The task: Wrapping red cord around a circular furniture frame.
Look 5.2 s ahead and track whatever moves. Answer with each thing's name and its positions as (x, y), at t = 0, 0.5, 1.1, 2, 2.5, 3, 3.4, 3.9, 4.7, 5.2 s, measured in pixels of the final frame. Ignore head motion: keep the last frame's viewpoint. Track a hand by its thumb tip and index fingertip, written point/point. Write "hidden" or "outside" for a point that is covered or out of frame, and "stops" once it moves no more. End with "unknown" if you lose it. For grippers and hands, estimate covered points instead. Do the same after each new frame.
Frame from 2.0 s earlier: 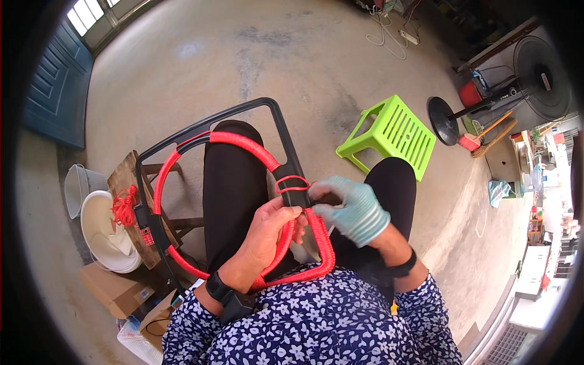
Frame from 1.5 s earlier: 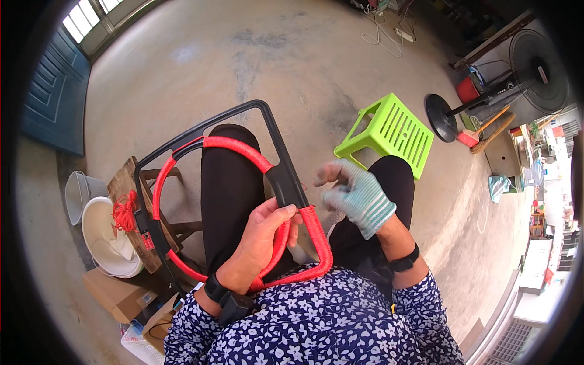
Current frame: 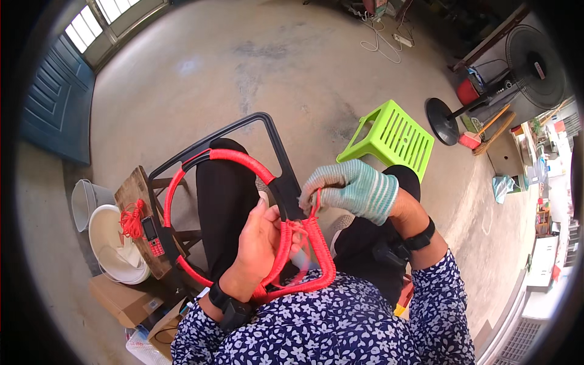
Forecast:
red cord strand: (312, 211) (311, 198) (301, 224) (314, 206) (369, 196) (328, 205) (321, 191) (355, 195) (330, 201) (367, 203)
left hand: (260, 199)/(290, 211) (298, 228)/(299, 228) (302, 227)/(301, 219) (298, 230)/(293, 212) (300, 226)/(303, 225) (303, 223)/(302, 227) (307, 227)/(305, 224) (280, 214)/(286, 211) (286, 217)/(284, 214) (281, 221)/(283, 224)
right hand: (316, 199)/(306, 200) (330, 166)/(324, 149) (309, 226)/(303, 225) (329, 202)/(324, 201) (452, 164)/(446, 159) (336, 192)/(333, 196) (340, 172)/(334, 176) (382, 186)/(386, 183) (312, 215)/(307, 189) (413, 164)/(407, 166)

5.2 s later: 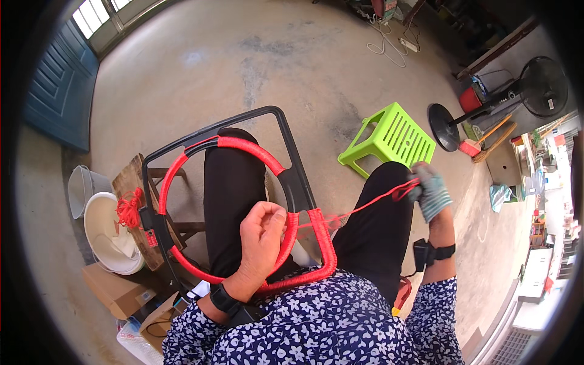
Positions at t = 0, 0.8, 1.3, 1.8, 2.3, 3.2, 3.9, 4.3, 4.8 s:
red cord strand: (370, 203) (311, 211) (323, 200) (328, 216) (329, 223) (352, 194) (318, 179) (298, 197) (373, 197)
left hand: (285, 215)/(286, 218) (289, 216)/(294, 221) (299, 222)/(300, 221) (299, 223)/(296, 220) (303, 228)/(297, 228) (285, 205)/(299, 212) (285, 205)/(291, 207) (294, 213)/(304, 223) (284, 205)/(295, 204)
right hand: (417, 166)/(411, 168) (328, 211)/(320, 215) (358, 182)/(348, 199) (348, 181)/(341, 196) (321, 216)/(322, 222) (349, 185)/(350, 166) (305, 206)/(298, 193) (319, 212)/(315, 208) (442, 185)/(433, 185)

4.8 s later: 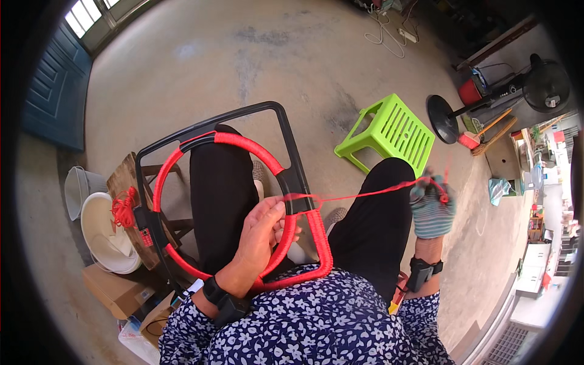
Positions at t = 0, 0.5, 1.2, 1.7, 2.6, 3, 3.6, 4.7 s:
red cord strand: (370, 193) (327, 199) (343, 194) (373, 203) (299, 207) (296, 198) (333, 181) (334, 200)
left hand: (277, 204)/(289, 202) (291, 216)/(292, 210) (289, 212)/(291, 218) (284, 209)/(290, 212) (277, 202)/(279, 200) (292, 213)/(288, 200) (272, 204)/(274, 196) (277, 204)/(283, 209)
right hand: (442, 181)/(433, 181) (328, 196)/(323, 207) (357, 178)/(351, 180) (432, 168)/(430, 170) (322, 229)/(322, 232) (296, 215)/(296, 203) (391, 149)/(385, 152) (374, 163)/(372, 166)

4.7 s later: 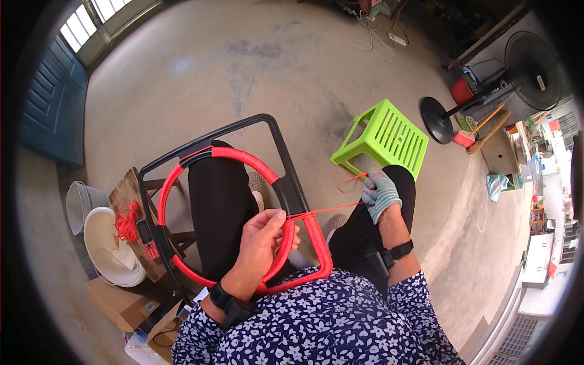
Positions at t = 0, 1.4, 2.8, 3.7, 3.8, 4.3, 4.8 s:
black frame with red-wrapped ring: (229, 214) (294, 191) (281, 192) (247, 200) (248, 200) (245, 200) (242, 201)
red cord strand: (333, 207) (361, 267) (314, 182) (348, 211) (302, 211) (289, 212) (347, 203)
left hand: (279, 213)/(285, 217) (317, 214)/(316, 220) (318, 216)/(316, 221) (296, 216)/(295, 201) (299, 219)/(287, 187) (290, 207)/(304, 218) (286, 204)/(298, 199)
right hand: (370, 169)/(369, 172) (448, 287)/(447, 287) (396, 242)/(397, 232) (354, 161)/(353, 153) (305, 214)/(302, 201) (339, 202)/(333, 200) (399, 203)/(390, 215)

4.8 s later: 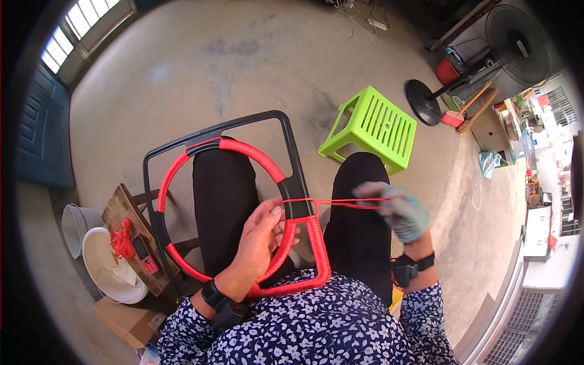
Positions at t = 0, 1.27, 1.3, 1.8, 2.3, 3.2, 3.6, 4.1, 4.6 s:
red cord strand: (338, 202) (317, 213) (324, 211) (321, 207) (302, 210) (338, 211) (312, 200) (302, 204) (306, 199)
left hand: (274, 209)/(286, 201) (289, 216)/(289, 217) (287, 215)/(289, 218) (278, 202)/(294, 205) (282, 219)/(282, 207) (283, 212)/(286, 219) (289, 214)/(295, 218) (288, 216)/(301, 225) (288, 209)/(294, 208)
right hand: (393, 198)/(385, 210) (349, 197)/(348, 213) (366, 188)/(362, 204) (304, 216)/(299, 212) (293, 220)/(286, 206) (371, 176)/(371, 180) (326, 195)/(320, 183) (312, 220)/(304, 214) (319, 206)/(317, 201)

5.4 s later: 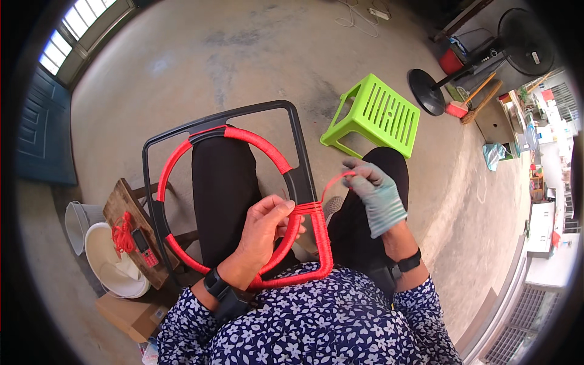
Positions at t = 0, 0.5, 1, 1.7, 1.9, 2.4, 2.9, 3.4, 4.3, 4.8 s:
red cord strand: (332, 182) (319, 191) (317, 191) (303, 203) (299, 201) (304, 196) (308, 194) (304, 201) (307, 214) (310, 212)
left hand: (288, 204)/(292, 208) (290, 206)/(298, 205) (287, 203)/(290, 198) (279, 197)/(281, 195) (280, 197)/(278, 193) (289, 195)/(292, 191) (297, 194)/(299, 190) (277, 192)/(282, 194) (288, 210)/(289, 217) (290, 209)/(292, 214)
right hand: (351, 175)/(349, 176) (305, 200)/(304, 196) (299, 201)/(298, 194) (301, 192)/(296, 198) (308, 189)/(300, 189) (314, 191)/(303, 185) (316, 188)/(310, 186) (335, 181)/(331, 183) (321, 213)/(320, 216) (335, 188)/(334, 197)

